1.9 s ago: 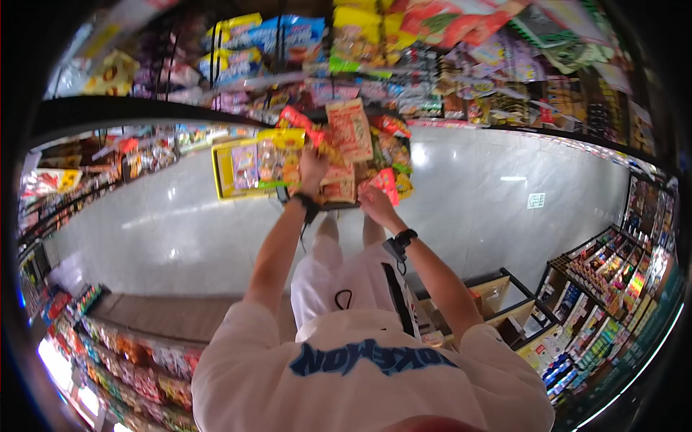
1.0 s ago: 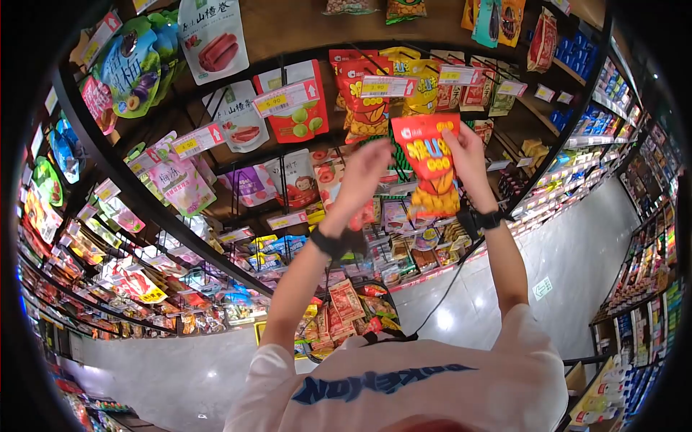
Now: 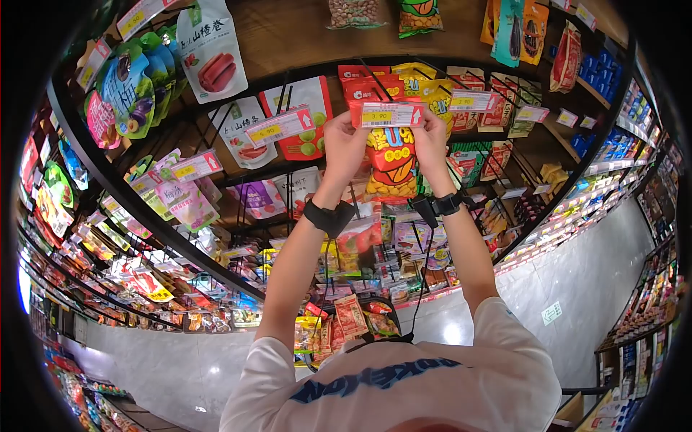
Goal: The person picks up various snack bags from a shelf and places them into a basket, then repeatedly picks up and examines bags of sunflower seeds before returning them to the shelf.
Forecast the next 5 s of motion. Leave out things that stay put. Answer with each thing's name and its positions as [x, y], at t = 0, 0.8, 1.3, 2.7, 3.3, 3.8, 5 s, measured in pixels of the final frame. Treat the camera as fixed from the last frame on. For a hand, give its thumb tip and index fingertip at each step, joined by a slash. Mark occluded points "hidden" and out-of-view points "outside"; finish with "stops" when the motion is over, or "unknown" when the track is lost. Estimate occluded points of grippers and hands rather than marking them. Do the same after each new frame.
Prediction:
left hand: [372, 120]/[376, 113] [374, 111]/[378, 108] [382, 122]/[381, 111] [381, 116]/[382, 105] [379, 118]/[383, 108] [380, 115]/[382, 108] [285, 290]/[296, 287]
right hand: [407, 114]/[402, 107] [409, 112]/[404, 105] [404, 116]/[401, 108] [405, 109]/[401, 107] [402, 113]/[399, 107] [404, 111]/[398, 108] [385, 245]/[382, 240]

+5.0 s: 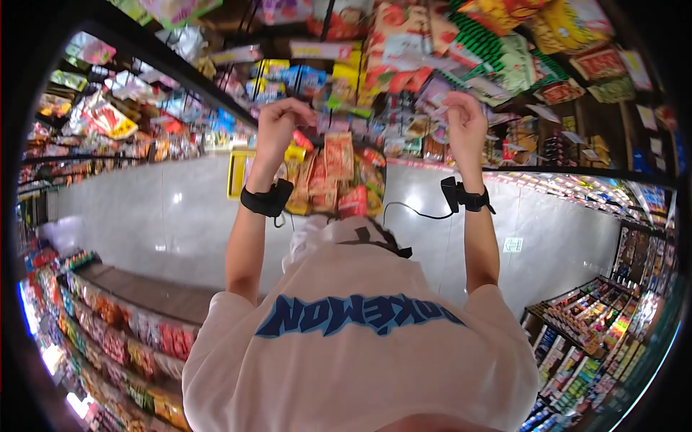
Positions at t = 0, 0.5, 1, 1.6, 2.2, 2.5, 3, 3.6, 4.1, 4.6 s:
yellow candy bag with clear window: [294, 164] [282, 165] [296, 168] [355, 151] [359, 123] [355, 120] [355, 115] [356, 112] [354, 106] [358, 105]
left hand: [293, 116]/[311, 115] [274, 187]/[275, 185] [296, 173]/[278, 174] [341, 162]/[344, 158] [345, 114]/[340, 112] [339, 103]/[337, 100] [337, 98]/[336, 102] [337, 96]/[335, 100] [337, 93]/[329, 83] [295, 198]/[285, 202]
right hand: [450, 104]/[448, 95] [343, 187]/[344, 187] [345, 200]/[348, 203] [371, 132]/[372, 130] [375, 115]/[374, 113] [374, 112]/[373, 111] [373, 103]/[370, 105] [372, 99]/[370, 102] [369, 96]/[375, 95] [367, 188]/[369, 184]

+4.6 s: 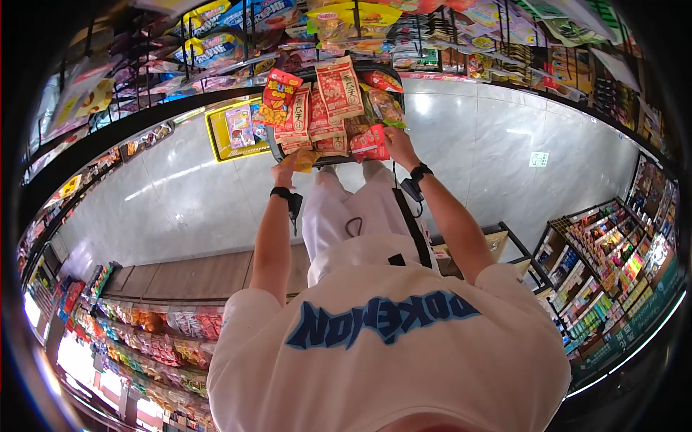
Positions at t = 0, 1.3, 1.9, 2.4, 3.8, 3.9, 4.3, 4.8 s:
yellow snack bag with cartoon teeth: [303, 161] [426, 130] [551, 224] hidden hidden hidden hidden hidden
left hand: [294, 158]/[283, 163] [439, 191]/[438, 166] [545, 316]/[558, 264] unknown
right hand: [385, 133]/[386, 126] [435, 180]/[427, 151] [655, 289]/[651, 255] unknown

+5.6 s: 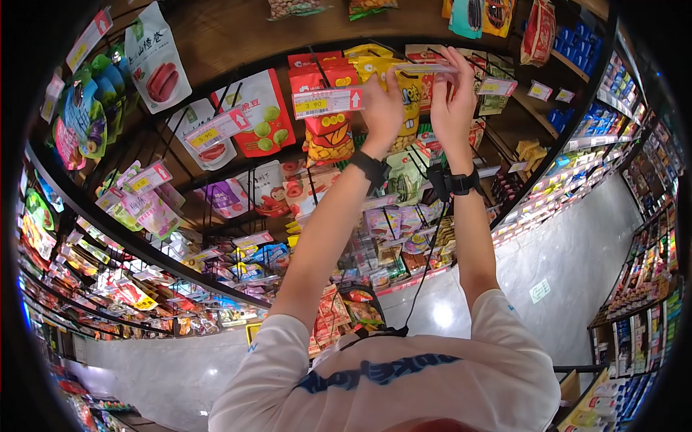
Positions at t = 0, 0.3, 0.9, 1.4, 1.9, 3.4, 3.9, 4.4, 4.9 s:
red snack bag with cartoon mouth: hidden hidden [284, 314] [289, 315] [302, 321] [336, 149] [332, 145] hidden hidden
left hand: [393, 69]/[383, 78] [389, 81]/[367, 73] [306, 309]/[309, 314] [299, 331]/[288, 330] [312, 333]/[308, 331] [293, 82]/[301, 72] [292, 98]/[303, 84] [251, 246]/[258, 224] [215, 398]/[204, 391]
right hand: [443, 77]/[451, 49] [441, 91]/[447, 65] [401, 206]/[403, 194] [339, 324]/[334, 318] [328, 342]/[327, 336] [364, 97]/[357, 100] [354, 93]/[354, 97] [373, 138]/[399, 110] [360, 274]/[357, 264]

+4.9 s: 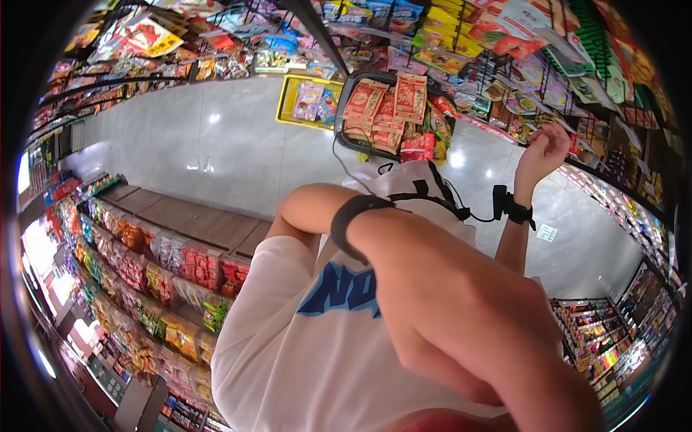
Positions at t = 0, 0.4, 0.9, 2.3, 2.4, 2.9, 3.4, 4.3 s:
red and tan sunflower seed bag: [410, 98] [410, 98] [411, 96] [619, 100] [633, 109] [554, 117] [533, 103] [655, 196]
left hand: [495, 405]/[525, 430] [451, 347]/[481, 368] [370, 113]/[378, 108] [639, 107]/[629, 83] [654, 112]/[644, 90] [555, 107]/[551, 96] [533, 98]/[531, 71] unknown
right hand: [545, 133]/[553, 124] [478, 109]/[475, 100] [414, 112]/[417, 114] [626, 181]/[632, 192] [639, 189]/[647, 195] [607, 133]/[604, 107] [585, 123]/[585, 96] [671, 207]/[672, 196]

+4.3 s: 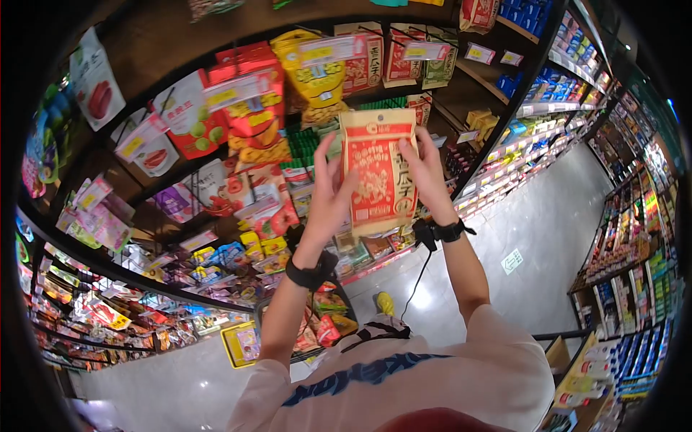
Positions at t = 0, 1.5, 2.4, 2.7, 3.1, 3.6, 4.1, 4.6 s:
red and tan sunflower seed bag: [379, 171] [410, 89] [376, 62] [380, 68] [378, 59] stops
red and tan sunflower seed bags: hidden hidden hidden hidden [290, 306] [284, 321] [293, 316] [284, 299]
left hand: [357, 170]/[338, 135] [401, 65]/[396, 57] [375, 39]/[355, 34] [396, 89]/[371, 66] [353, 288]/[352, 277] [295, 338]/[294, 339] [283, 335]/[288, 340] [272, 301]/[277, 297]
right hand: [401, 141]/[400, 134] [422, 59]/[414, 49] [392, 38]/[392, 36] [403, 51]/[412, 40] [368, 200]/[365, 199] [303, 320]/[308, 321] [299, 313]/[301, 307] [313, 299]/[306, 288]

